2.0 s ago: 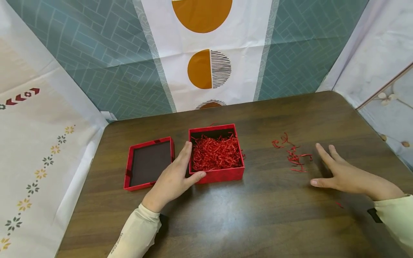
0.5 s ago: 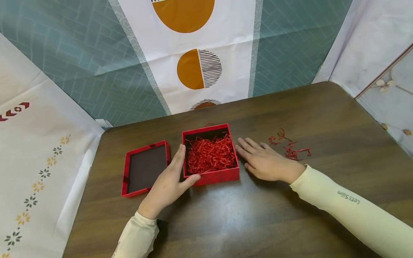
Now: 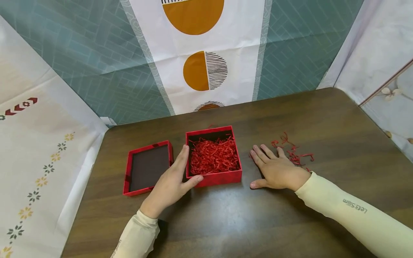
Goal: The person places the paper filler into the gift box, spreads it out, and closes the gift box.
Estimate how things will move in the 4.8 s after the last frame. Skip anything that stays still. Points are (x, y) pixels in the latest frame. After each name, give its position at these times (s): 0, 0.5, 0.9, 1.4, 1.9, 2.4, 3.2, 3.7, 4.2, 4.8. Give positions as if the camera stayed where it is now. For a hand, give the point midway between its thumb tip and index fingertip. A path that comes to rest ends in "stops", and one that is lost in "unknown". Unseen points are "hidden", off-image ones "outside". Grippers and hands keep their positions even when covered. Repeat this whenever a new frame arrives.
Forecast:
small bunch of red shredded paper: (292, 150) (282, 149) (290, 155) (292, 153) (294, 152) (295, 151) (297, 159) (298, 161) (294, 163) (295, 158)
right hand: (249, 167) (276, 150) (275, 143) (268, 152) (276, 163) (289, 172) (293, 159) (293, 162) (291, 166) (291, 160)

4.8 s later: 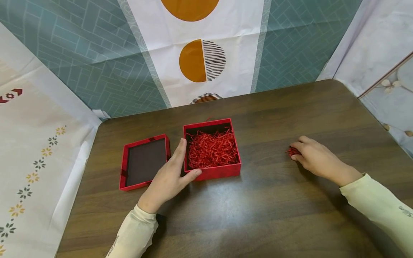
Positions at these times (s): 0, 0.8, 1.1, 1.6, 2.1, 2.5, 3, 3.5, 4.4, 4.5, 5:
small bunch of red shredded paper: (294, 151) (293, 155) (301, 138) (255, 121) (211, 113) hidden hidden hidden hidden hidden hidden
right hand: (290, 153) (295, 155) (300, 136) (254, 114) (208, 109) (209, 123) (215, 113) (255, 136) (293, 142) (299, 143) (304, 145)

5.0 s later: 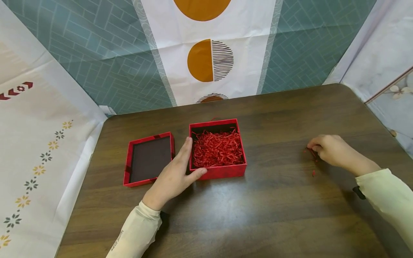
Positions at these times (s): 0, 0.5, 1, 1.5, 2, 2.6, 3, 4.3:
right hand: (310, 148) (303, 154) (304, 156) (273, 134) (221, 136) (305, 150) (315, 169) (313, 170)

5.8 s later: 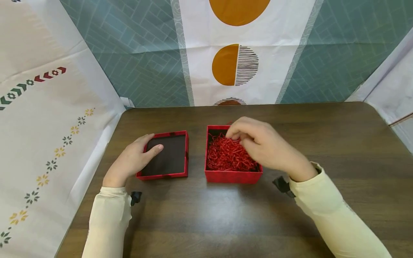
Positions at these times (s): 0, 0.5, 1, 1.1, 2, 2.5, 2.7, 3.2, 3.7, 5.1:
red gift box lid with ribbon bow: (165, 155) (162, 155) (162, 154) (162, 152) (162, 126) (162, 124) (168, 122) (199, 118) (221, 125) (235, 146)
left hand: (157, 140) (145, 144) (141, 149) (140, 148) (133, 128) (130, 125) (135, 123) (166, 130) (184, 145) (206, 165)
right hand: (233, 136) (173, 150) (177, 151) (177, 150) (183, 128) (190, 131) (203, 129) (236, 127) (253, 143) (258, 170)

